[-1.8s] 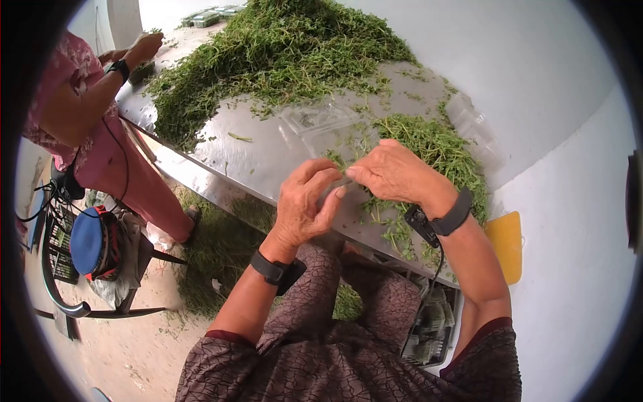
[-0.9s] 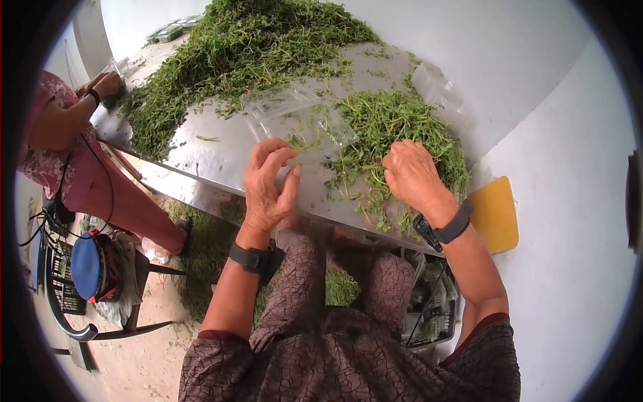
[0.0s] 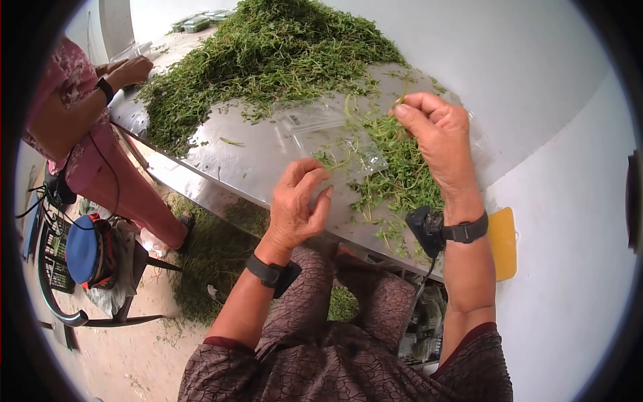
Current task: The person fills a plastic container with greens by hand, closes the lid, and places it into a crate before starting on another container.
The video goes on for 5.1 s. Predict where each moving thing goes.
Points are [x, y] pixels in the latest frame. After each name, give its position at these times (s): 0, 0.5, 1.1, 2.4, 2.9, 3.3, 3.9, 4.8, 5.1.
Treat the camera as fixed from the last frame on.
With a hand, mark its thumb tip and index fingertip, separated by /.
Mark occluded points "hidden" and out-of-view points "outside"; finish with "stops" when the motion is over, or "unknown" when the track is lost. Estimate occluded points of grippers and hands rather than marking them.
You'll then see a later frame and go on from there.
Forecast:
clear plastic clamshell container: [330, 141] [322, 140] [323, 139] [323, 131] [316, 133] [316, 134] [333, 141] [341, 144] [338, 146]
thin green sprig: [370, 113] [341, 162] [322, 173] [317, 170] [323, 169] [322, 164] [339, 164] stops
left hand: [324, 192]/[327, 175] [324, 193]/[325, 173] [321, 191]/[318, 157] [314, 187]/[309, 157] [316, 188]/[312, 161] [316, 187]/[314, 163] [323, 186]/[324, 170] [318, 181]/[315, 173] [318, 180]/[315, 174]
right hand: [396, 111]/[390, 115] [375, 148]/[372, 138] [341, 176]/[328, 167] [323, 166]/[316, 158] [322, 157]/[321, 155] [327, 154]/[323, 152] [410, 189]/[406, 179] [459, 187]/[466, 173] [440, 158]/[443, 144]

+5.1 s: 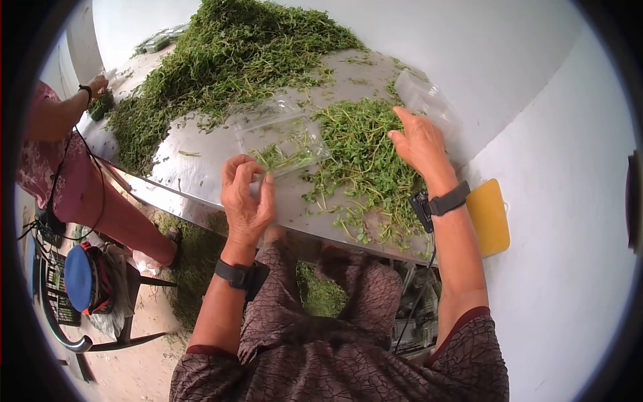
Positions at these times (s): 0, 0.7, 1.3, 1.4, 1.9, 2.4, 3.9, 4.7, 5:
clear plastic clamshell container: [279, 140] [272, 136] [269, 138] [269, 139] [280, 139] [284, 139] [275, 136] [280, 136] [283, 127]
leafy green sprig: hidden [421, 103] [290, 145] [290, 145] [290, 145] [290, 145] hidden hidden hidden
long-stemmed green sprig: hidden hidden hidden hidden hidden hidden [302, 126] [292, 145] hidden
left hand: [265, 177]/[260, 171] [266, 178]/[260, 171] [268, 178]/[262, 170] [267, 177]/[261, 169] [268, 174]/[258, 157] [268, 173]/[258, 158] [267, 176]/[257, 163] [263, 178]/[257, 163] [299, 181]/[304, 147]
right hand: [396, 135]/[398, 120] [423, 97]/[420, 94] [355, 124]/[355, 110] [371, 135]/[372, 124] [412, 222]/[414, 214] [438, 207]/[443, 195] [341, 116]/[339, 112] [352, 234]/[360, 214] [356, 231]/[362, 214]

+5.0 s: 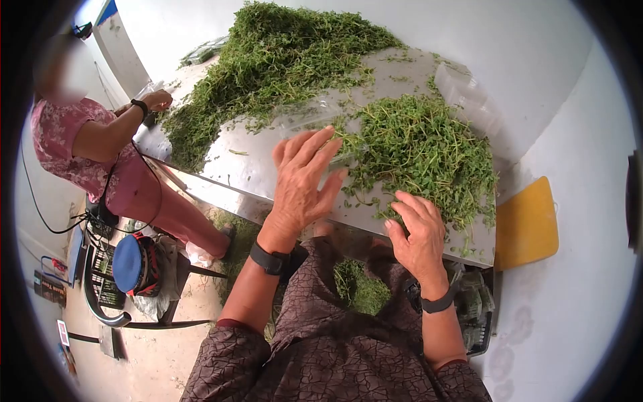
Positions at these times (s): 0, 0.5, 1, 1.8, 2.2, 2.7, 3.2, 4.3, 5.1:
clear plastic clamshell container: [316, 125] [325, 125] [322, 126] [326, 122] [327, 126] [328, 127] [327, 135] stops
small leafy green sprig: hidden hidden hidden hidden hidden hidden hidden [433, 114] [441, 98]
left hand: [335, 174]/[337, 142] [359, 165]/[355, 138] [346, 161]/[352, 142] [345, 152]/[338, 142] [355, 166]/[357, 152] [337, 154]/[325, 166] [306, 155]/[304, 149] [291, 165]/[286, 157] [286, 167]/[283, 160]

